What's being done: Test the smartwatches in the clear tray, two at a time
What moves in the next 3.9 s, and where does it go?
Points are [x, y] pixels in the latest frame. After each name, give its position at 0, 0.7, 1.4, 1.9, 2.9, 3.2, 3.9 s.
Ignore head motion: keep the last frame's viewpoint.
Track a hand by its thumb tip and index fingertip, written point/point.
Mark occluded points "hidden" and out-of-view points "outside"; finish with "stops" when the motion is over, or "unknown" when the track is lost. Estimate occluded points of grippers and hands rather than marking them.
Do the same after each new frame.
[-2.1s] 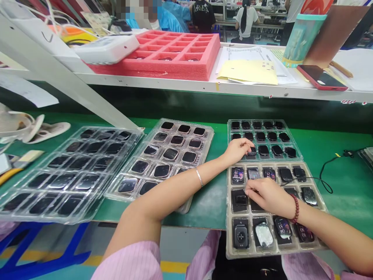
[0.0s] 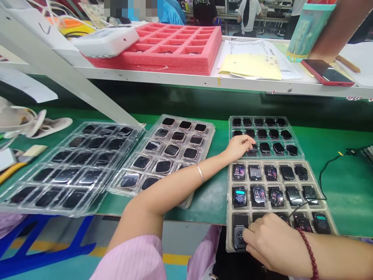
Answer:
black charging cable: [322, 194] [328, 192] [353, 210] [343, 202] [348, 154] [323, 158] [325, 184]
clear tray of black smartwatches: [277, 202] [277, 202] [277, 203] [278, 199] [266, 135] [263, 137] [267, 137]
left hand: [250, 144]/[255, 145] [250, 144]/[255, 145] [248, 140]/[251, 140] [229, 125]/[232, 122] [223, 121]/[227, 117] [235, 126]/[239, 125] [245, 144]/[250, 139]
right hand: [249, 249]/[252, 248] [246, 229]/[253, 232] [282, 255]/[273, 206] [286, 251]/[273, 206] [266, 156]/[264, 137] [260, 156]/[259, 137] [267, 176]/[264, 181]

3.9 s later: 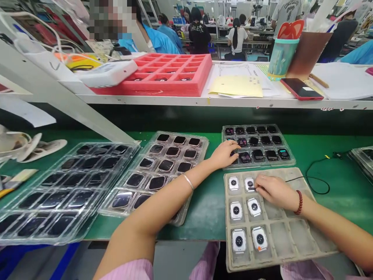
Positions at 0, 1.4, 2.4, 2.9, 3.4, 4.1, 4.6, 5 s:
black charging cable: [319, 190] [313, 183] [309, 179] [309, 179] [309, 179] [315, 180] [311, 181] [311, 182]
clear tray with dark pads: hidden hidden outside [342, 160] [259, 144] stops
left hand: [238, 155]/[243, 149] [238, 155]/[243, 150] [239, 153]/[241, 149] [232, 139]/[233, 136] [228, 137]/[231, 134] [238, 153]/[242, 147] stops
right hand: [260, 186]/[258, 190] [242, 185]/[243, 189] outside [341, 190]/[348, 164] [260, 168]/[254, 146] [248, 181]/[248, 183] [244, 178]/[241, 181] [239, 179]/[238, 180]

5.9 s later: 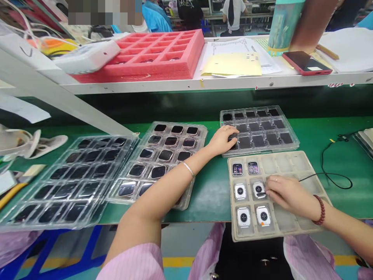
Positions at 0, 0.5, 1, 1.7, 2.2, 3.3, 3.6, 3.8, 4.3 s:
black charging cable: [338, 178] [338, 171] [341, 178] [341, 179] [342, 177] [325, 171] [324, 172] [323, 183] [324, 186]
silver smartwatch with orange sticker: [263, 216] [263, 216] [263, 216] [266, 219] [266, 220] [244, 140] stops
silver smartwatch: [240, 191] [240, 191] [240, 191] [240, 191] [240, 191] [240, 193] [241, 193] [228, 124] [228, 124]
silver smartwatch: [244, 217] [244, 217] [244, 217] [244, 217] [244, 217] [244, 217] [244, 217] [240, 216] [242, 227]
right hand: [269, 189]/[270, 196] [266, 184]/[270, 191] [272, 199]/[274, 204] [272, 210]/[280, 220] [271, 213]/[279, 220] [244, 186]/[253, 194] [245, 188]/[248, 192] [247, 218]/[250, 220] [249, 227]/[254, 230]

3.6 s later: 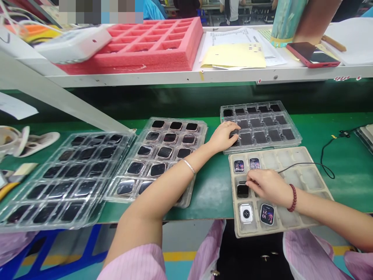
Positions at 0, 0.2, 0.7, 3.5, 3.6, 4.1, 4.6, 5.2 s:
black charging cable: [325, 168] [324, 179] [327, 182] hidden hidden [333, 135] [340, 141] [333, 139]
beige compartment tray: [277, 189] [277, 189] [277, 189] [259, 126] [251, 126] [255, 124] stops
silver smartwatch: [242, 190] [229, 120] stops
silver smartwatch: [246, 213] [244, 214] [246, 224] [230, 136] stops
left hand: [237, 136]/[241, 130] [237, 136]/[241, 130] [237, 136]/[241, 129] [206, 110]/[210, 107] [208, 111]/[211, 108] [228, 120]/[230, 119] [228, 121]/[229, 120] [228, 125]/[232, 124]
right hand: [248, 185]/[250, 189] [250, 215]/[252, 216] [252, 224]/[257, 227] [271, 143]/[269, 130] [266, 141]/[263, 127] [271, 145]/[270, 126] [268, 144]/[268, 125] [272, 143]/[269, 128]

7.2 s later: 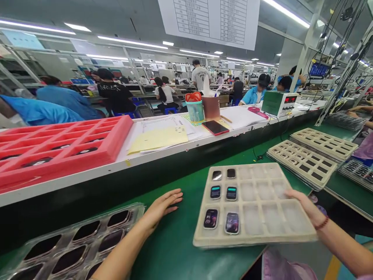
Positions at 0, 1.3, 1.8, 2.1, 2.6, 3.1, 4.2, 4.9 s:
clear tray of rose-gold smartwatches: [76, 253] [76, 253] outside outside [191, 267] [205, 216] [219, 229] [219, 229]
rose-gold smartwatch: hidden hidden hidden hidden hidden hidden [202, 219] [201, 206]
rose-gold smartwatch: hidden hidden hidden hidden hidden hidden [222, 202] [212, 194]
left hand: [180, 193]/[181, 190] [187, 207]/[190, 196] outside outside outside/[139, 263] [233, 239]/[226, 234] [205, 216]/[206, 213] [199, 205]/[202, 192]

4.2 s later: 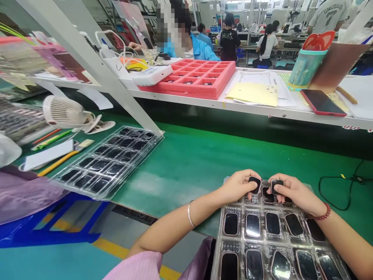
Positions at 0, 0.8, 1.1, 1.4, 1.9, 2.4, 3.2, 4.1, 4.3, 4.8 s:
rose-gold smartwatch: [254, 185] [258, 175] [258, 164] [257, 171] [256, 172] [257, 171] [255, 170] stops
rose-gold smartwatch: [277, 187] [273, 174] [274, 169] [273, 172] [277, 175] [277, 174] [276, 172] [279, 175] [277, 173] [274, 169]
left hand: [258, 185]/[259, 183] [260, 175]/[263, 164] [261, 170]/[264, 159] [257, 176]/[263, 166] [259, 171]/[262, 168] [256, 173]/[262, 168] [257, 172]/[262, 166] [260, 171]/[262, 166] [260, 170]/[262, 166] [256, 175]/[260, 160]
right hand: [271, 186]/[269, 184] [278, 177]/[267, 168] [277, 172]/[269, 160] [273, 176]/[267, 165] [273, 174]/[268, 169] [274, 177]/[269, 172] [275, 175]/[268, 168] [279, 168]/[269, 169] [274, 178]/[268, 164] [277, 171]/[269, 159]

